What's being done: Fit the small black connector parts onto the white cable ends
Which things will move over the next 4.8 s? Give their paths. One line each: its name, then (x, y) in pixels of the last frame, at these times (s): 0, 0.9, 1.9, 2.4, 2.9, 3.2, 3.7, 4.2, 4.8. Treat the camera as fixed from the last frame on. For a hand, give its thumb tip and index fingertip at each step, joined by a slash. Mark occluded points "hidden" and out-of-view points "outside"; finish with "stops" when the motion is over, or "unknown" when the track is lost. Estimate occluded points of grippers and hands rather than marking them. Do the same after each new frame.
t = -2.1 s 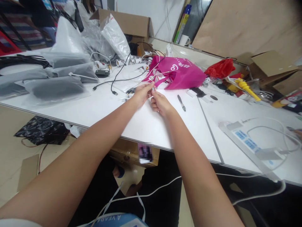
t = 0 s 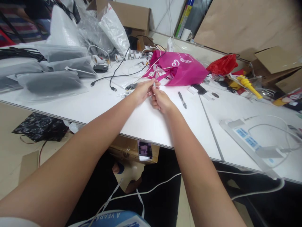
clear pen with dark cap: (154, 88) (171, 93) (175, 88) (174, 95) (178, 97) (181, 98) stops
left hand: (155, 78)/(155, 80) (167, 105)/(170, 91) (162, 92)/(161, 92) (159, 93)/(159, 94) (156, 92)/(156, 94) (154, 88)/(154, 92) (153, 87)/(152, 90) (152, 89)/(153, 91) (147, 84)/(148, 87)
right hand: (150, 81)/(153, 92) (170, 88)/(170, 91) (176, 90)/(174, 91) (177, 99)/(177, 93) unknown

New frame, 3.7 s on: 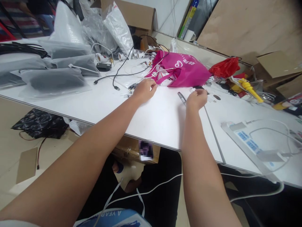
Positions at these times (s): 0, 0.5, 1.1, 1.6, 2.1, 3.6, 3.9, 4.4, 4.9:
clear pen barrel: hidden hidden hidden (133, 95) (136, 93) (158, 93) (162, 90) (162, 88) (164, 90)
left hand: (157, 87)/(156, 90) (155, 89)/(156, 91) (150, 84)/(151, 87) (134, 82)/(132, 86) (145, 91)/(147, 91) (156, 94)/(159, 95) (162, 90)/(161, 89) (163, 88)/(160, 86) (164, 86)/(163, 90)

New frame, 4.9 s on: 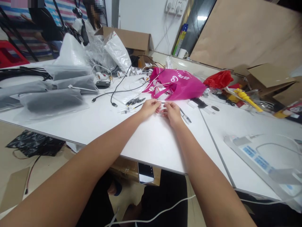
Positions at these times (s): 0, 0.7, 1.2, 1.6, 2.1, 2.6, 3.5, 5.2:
clear pen barrel: (162, 104) (163, 103) (163, 104) (164, 104) (163, 104) (163, 104) (164, 104) (169, 106)
left hand: (161, 101)/(161, 104) (161, 101)/(161, 106) (162, 102)/(160, 109) stops

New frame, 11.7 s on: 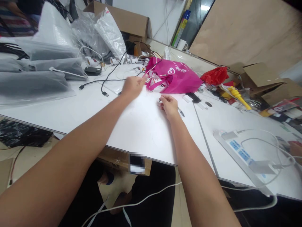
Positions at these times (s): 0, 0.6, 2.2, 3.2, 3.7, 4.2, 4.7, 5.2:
clear pen barrel: (160, 101) (160, 101) (161, 102) (160, 101) (162, 99) (163, 97) (161, 95) (161, 93)
thin white pen refill: hidden hidden hidden hidden (151, 94) (156, 99) (158, 96) (159, 94)
left hand: (146, 76)/(136, 87) (136, 92)/(137, 90) (128, 87)/(125, 86) unknown
right hand: (160, 97)/(161, 97) (160, 98)/(161, 97) (160, 97)/(160, 97) (159, 97)/(159, 97) (163, 96)/(162, 96) (165, 92)/(166, 93) (162, 89)/(164, 90) (160, 89)/(162, 90)

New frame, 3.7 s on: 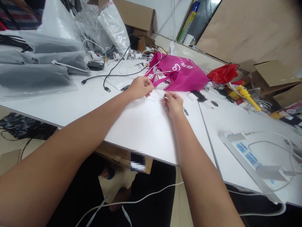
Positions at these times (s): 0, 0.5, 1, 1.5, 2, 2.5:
clear pen barrel: (166, 96) (167, 94) (165, 91) (165, 89) (163, 89) (164, 86)
thin white pen refill: (154, 90) (159, 96) (161, 93) (162, 90) hidden hidden
left hand: (154, 89)/(152, 89) (156, 101)/(155, 96) (161, 95)/(160, 100) (164, 91)/(158, 101) (162, 89)/(158, 98) (166, 77)/(161, 94)
right hand: (166, 93)/(166, 93) (169, 89)/(170, 90) (166, 86)/(168, 87) (164, 85)/(166, 86) (162, 86)/(163, 87) (162, 85)/(163, 83)

